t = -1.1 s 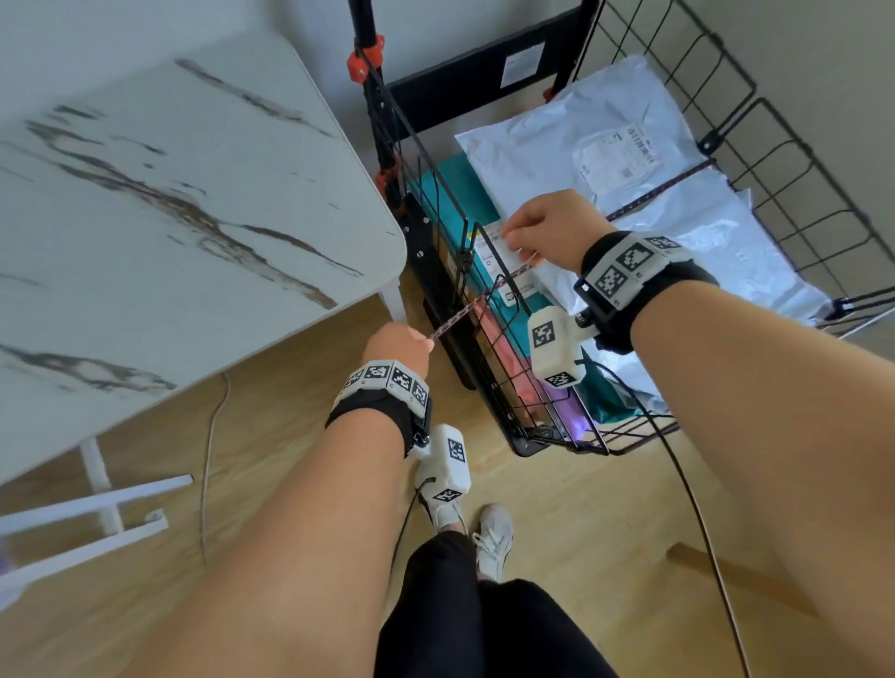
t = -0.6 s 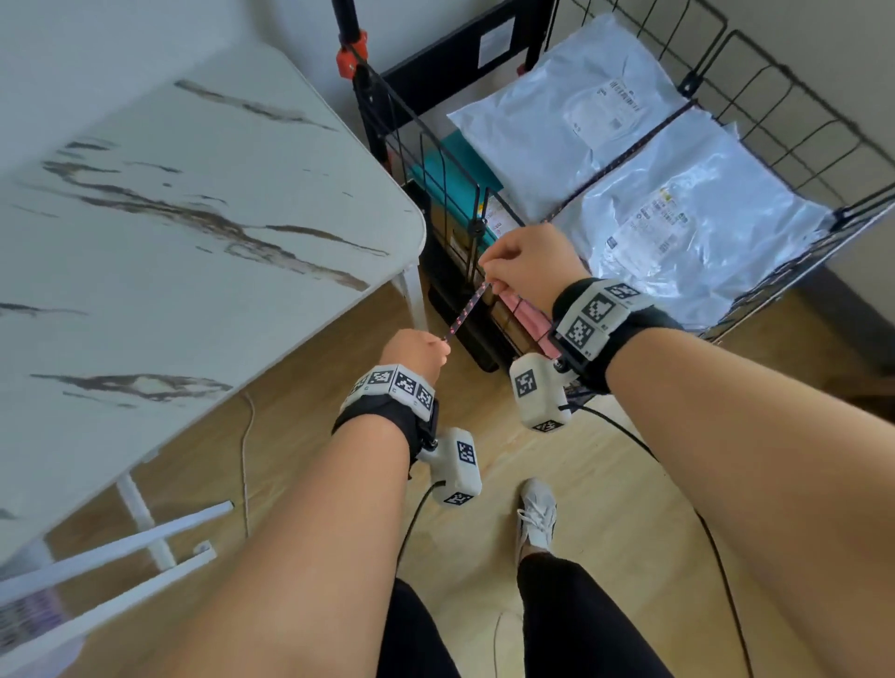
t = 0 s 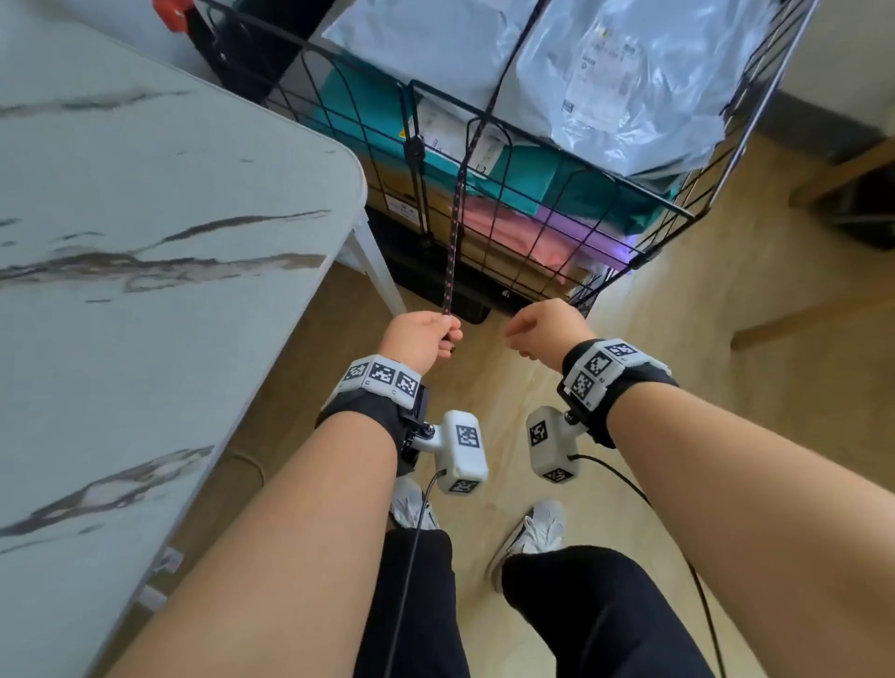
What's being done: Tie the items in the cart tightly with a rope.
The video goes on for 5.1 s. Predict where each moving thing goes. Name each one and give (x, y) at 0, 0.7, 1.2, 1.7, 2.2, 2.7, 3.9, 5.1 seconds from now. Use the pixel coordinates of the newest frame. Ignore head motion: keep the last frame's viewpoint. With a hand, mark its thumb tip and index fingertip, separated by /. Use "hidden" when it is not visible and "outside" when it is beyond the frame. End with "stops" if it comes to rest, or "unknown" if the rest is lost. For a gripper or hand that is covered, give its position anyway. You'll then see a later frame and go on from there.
dark patterned elastic rope: (464, 165) (458, 196) (464, 209) (475, 212) (484, 208) (480, 213) (478, 209) (485, 216)
left hand: (442, 318)/(458, 324) (471, 300)/(485, 303) (481, 279)/(483, 277) (495, 282)/(495, 281) (512, 275)/(508, 274) (505, 267)/(503, 266) (501, 291)/(501, 289) (507, 281)/(504, 279)
right hand: (512, 334)/(501, 336) (482, 321)/(476, 312) (489, 301)/(487, 293) (502, 302)/(502, 296) (524, 293)/(524, 286) (523, 295)/(524, 285) (512, 297)/(511, 290) (517, 297)/(518, 286)

